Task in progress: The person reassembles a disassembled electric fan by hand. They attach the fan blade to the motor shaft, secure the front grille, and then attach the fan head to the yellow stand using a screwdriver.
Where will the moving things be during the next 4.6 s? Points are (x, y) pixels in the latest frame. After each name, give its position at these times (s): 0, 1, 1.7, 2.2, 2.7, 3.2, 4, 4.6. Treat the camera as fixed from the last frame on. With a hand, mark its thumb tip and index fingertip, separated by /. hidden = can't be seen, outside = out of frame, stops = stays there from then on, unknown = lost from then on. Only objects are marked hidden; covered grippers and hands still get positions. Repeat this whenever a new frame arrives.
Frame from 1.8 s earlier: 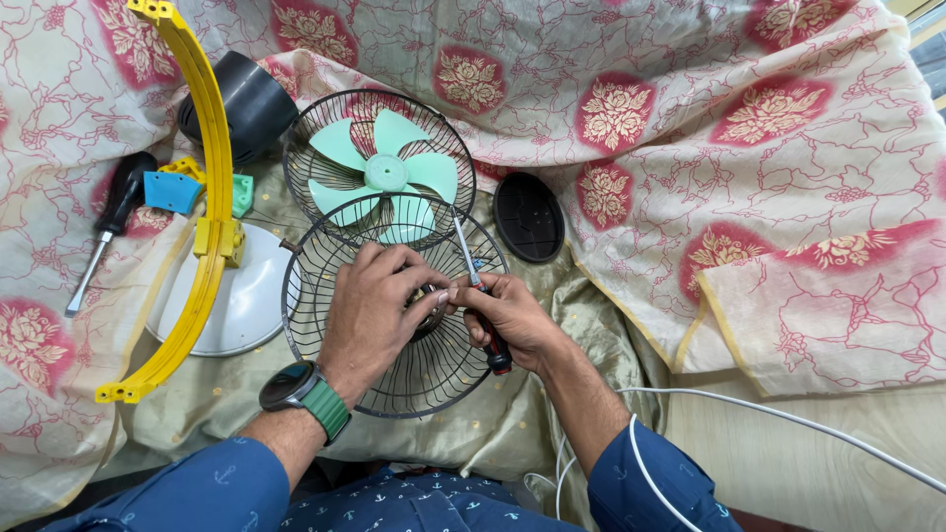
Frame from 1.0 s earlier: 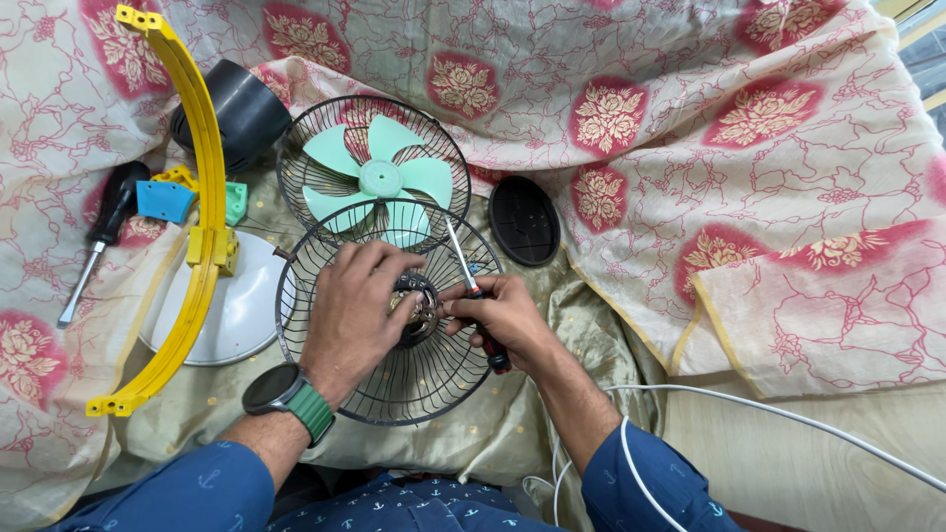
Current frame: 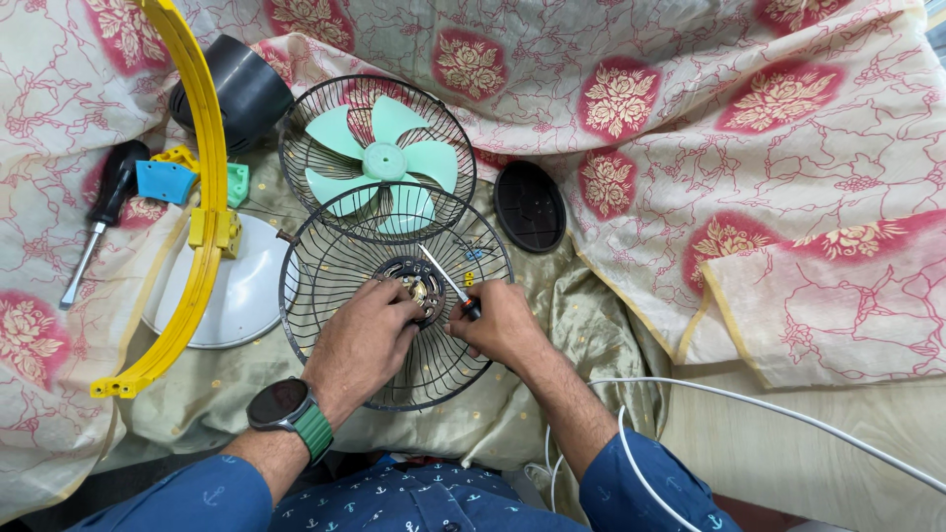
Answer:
left hand: (414, 330)/(418, 317) (436, 320)/(437, 306) (431, 310)/(431, 320) (412, 341)/(376, 262) (419, 347)/(380, 256) stops
right hand: (449, 327)/(460, 326) (449, 316)/(449, 318) (439, 318)/(434, 307) (449, 302)/(449, 295) (447, 300)/(448, 294) (435, 306)/(437, 299) (439, 302)/(443, 304) (435, 298)/(443, 295)

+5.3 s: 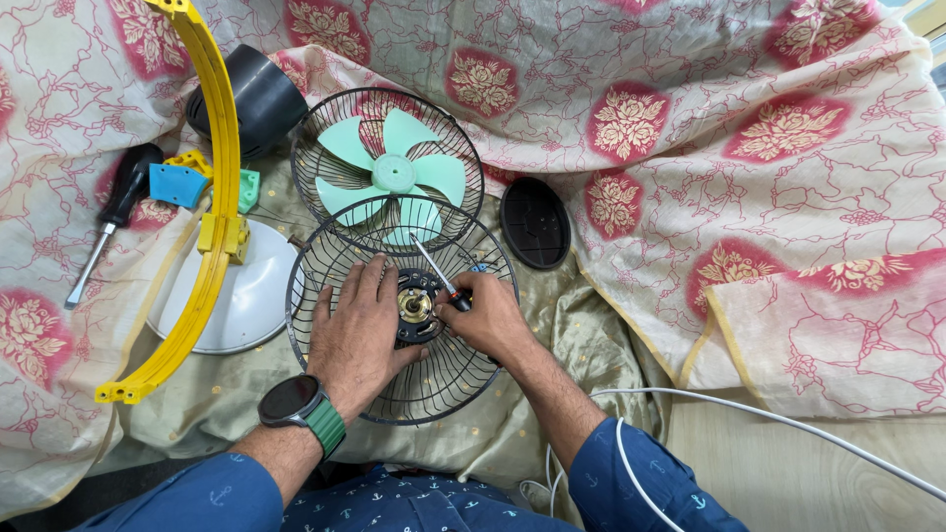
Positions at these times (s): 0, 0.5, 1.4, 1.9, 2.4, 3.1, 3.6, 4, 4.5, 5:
red and black screwdriver: (460, 301) (459, 302) (483, 284) (537, 261) (508, 266) (491, 270) (484, 272) (484, 275) (485, 283) (485, 286)
left hand: (420, 358)/(388, 266) (421, 359)/(390, 265) (426, 357)/(393, 268) (446, 321)/(439, 258) (451, 329)/(454, 297) (445, 328)/(446, 307) (446, 327)/(445, 309) (455, 325)/(449, 308) (455, 327)/(448, 310) (442, 337)/(442, 282)
right hand: (442, 310)/(444, 303) (446, 306)/(447, 300) (476, 305)/(480, 269) (541, 254)/(569, 229) (501, 259)/(535, 203) (482, 267)/(509, 208) (473, 271)/(495, 207) (462, 272)/(487, 224) (480, 278)/(488, 226) (490, 296)/(485, 234)

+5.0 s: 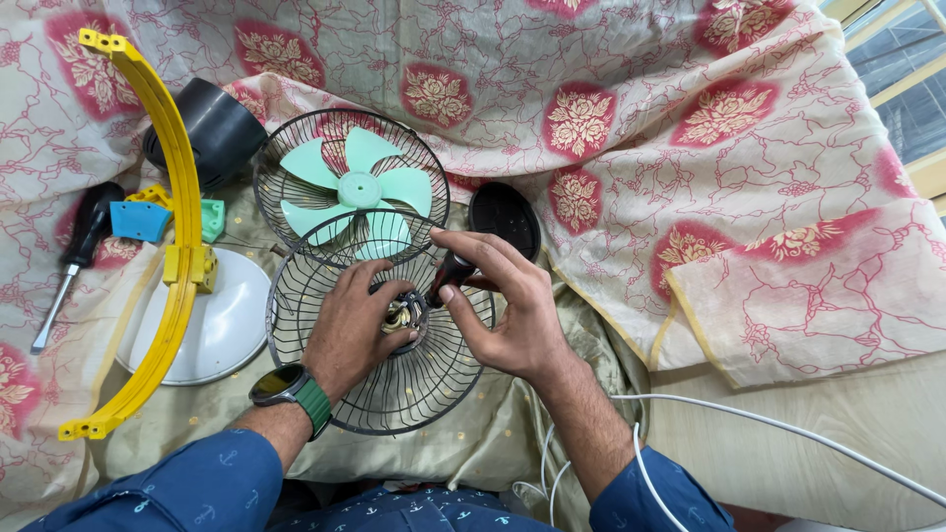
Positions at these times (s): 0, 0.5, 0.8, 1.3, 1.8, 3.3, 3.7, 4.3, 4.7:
right hand: (450, 291)/(437, 231) (439, 293)/(440, 226) (429, 288)/(431, 227) (429, 292)/(431, 236) (452, 294)/(449, 231) (433, 284)/(455, 237) (447, 291)/(454, 225) (431, 278)/(447, 233) (430, 297)/(433, 246)

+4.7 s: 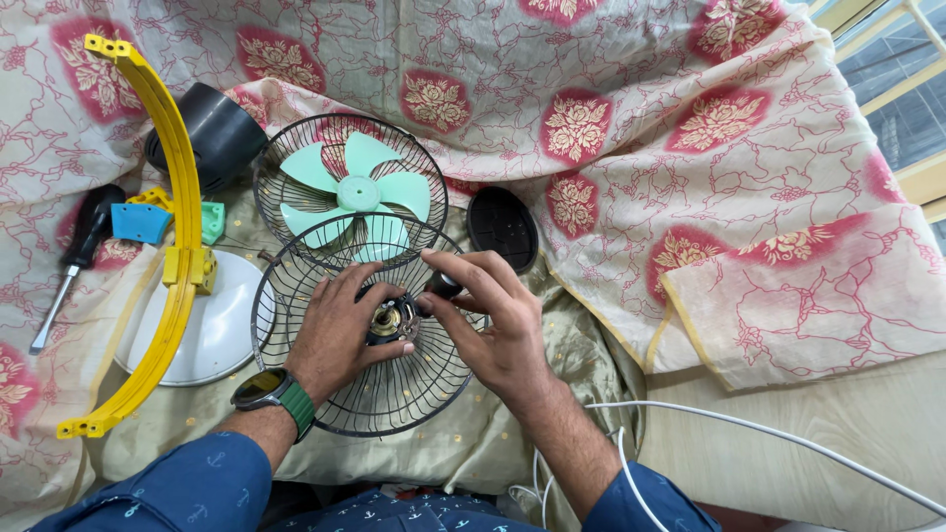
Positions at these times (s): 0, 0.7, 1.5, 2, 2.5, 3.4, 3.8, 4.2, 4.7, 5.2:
red and black screwdriver: (435, 294) (440, 297) (443, 293) (444, 295) (440, 287) (456, 289) (454, 290) (444, 290) (452, 286) (503, 265)
left hand: (412, 353)/(401, 289) (414, 353)/(401, 292) (412, 355)/(404, 290) (414, 355)/(405, 292) (414, 353)/(404, 291) (416, 352)/(404, 289) (414, 353)/(403, 289) (415, 354)/(403, 291) (416, 353)/(404, 290) (409, 349)/(394, 271)
right hand: (425, 301)/(428, 250) (426, 297)/(443, 253) (440, 296)/(445, 243) (435, 294)/(444, 244) (432, 285)/(450, 232) (456, 295)/(460, 234) (442, 288)/(457, 244) (439, 291)/(440, 245) (446, 283)/(463, 231) (536, 238)/(566, 201)

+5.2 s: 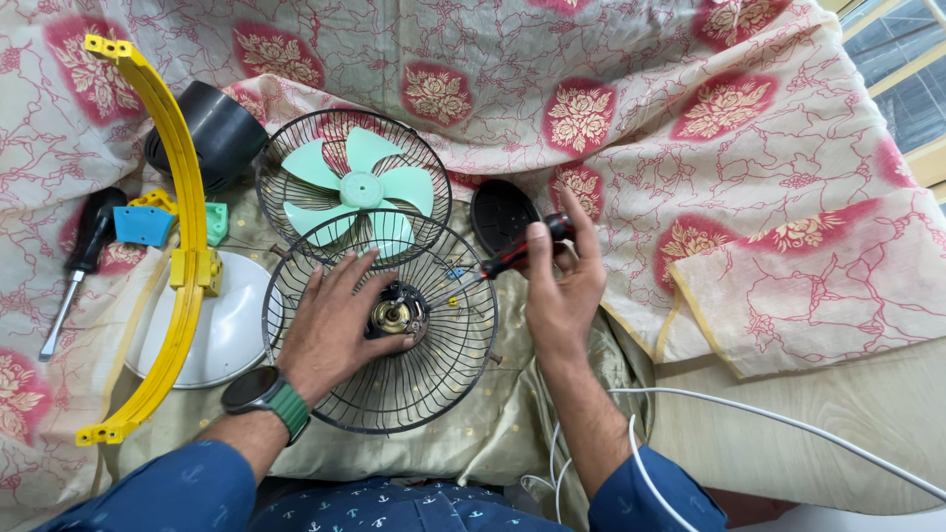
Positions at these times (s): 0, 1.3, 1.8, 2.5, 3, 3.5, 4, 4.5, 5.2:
red and black screwdriver: (506, 259) (510, 282) (524, 243) (461, 269) (449, 279) (444, 279) (431, 283) stops
left hand: (413, 345)/(396, 267) (289, 294)/(272, 280) (413, 336)/(376, 273) (417, 340)/(391, 267) stops
right hand: (538, 230)/(568, 192) (480, 289)/(495, 279) (526, 231)/(527, 210) (474, 260)/(487, 216) (458, 275)/(470, 234) (454, 277)/(463, 235) (427, 288)/(426, 237) (437, 287)/(430, 238) (443, 290)/(435, 239)

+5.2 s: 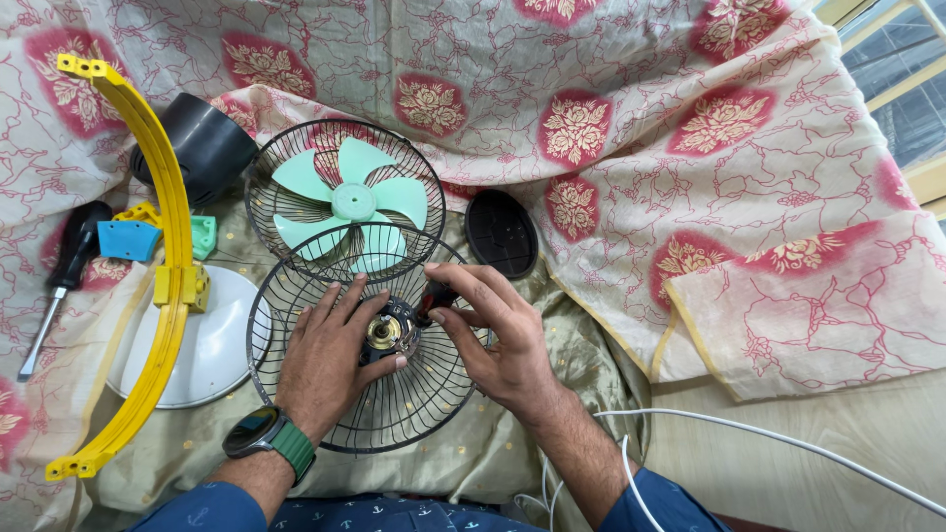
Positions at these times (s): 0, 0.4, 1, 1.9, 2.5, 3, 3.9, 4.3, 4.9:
red and black screwdriver: (430, 306) (433, 310) (567, 288) (479, 316) (539, 314) (536, 314) (479, 318) (484, 323) (500, 333)
black wire fan grille with motor: (367, 337) (366, 338) (372, 336) (377, 337) (378, 336) (387, 329) stops
left hand: (408, 365)/(388, 288) (406, 366)/(388, 289) (411, 364)/(389, 292) (370, 347)/(359, 310) (370, 327)/(359, 293) (433, 289)/(430, 260) (340, 264)/(352, 285) (363, 264)/(376, 271) (349, 288)/(364, 286)
right hand: (438, 314)/(429, 264) (437, 320)/(434, 271) (602, 269)/(630, 241) (469, 321)/(476, 313) (511, 284)/(512, 280) (513, 270)/(509, 265) (438, 289)/(436, 283) (447, 290)/(445, 284) (478, 279)/(475, 278)

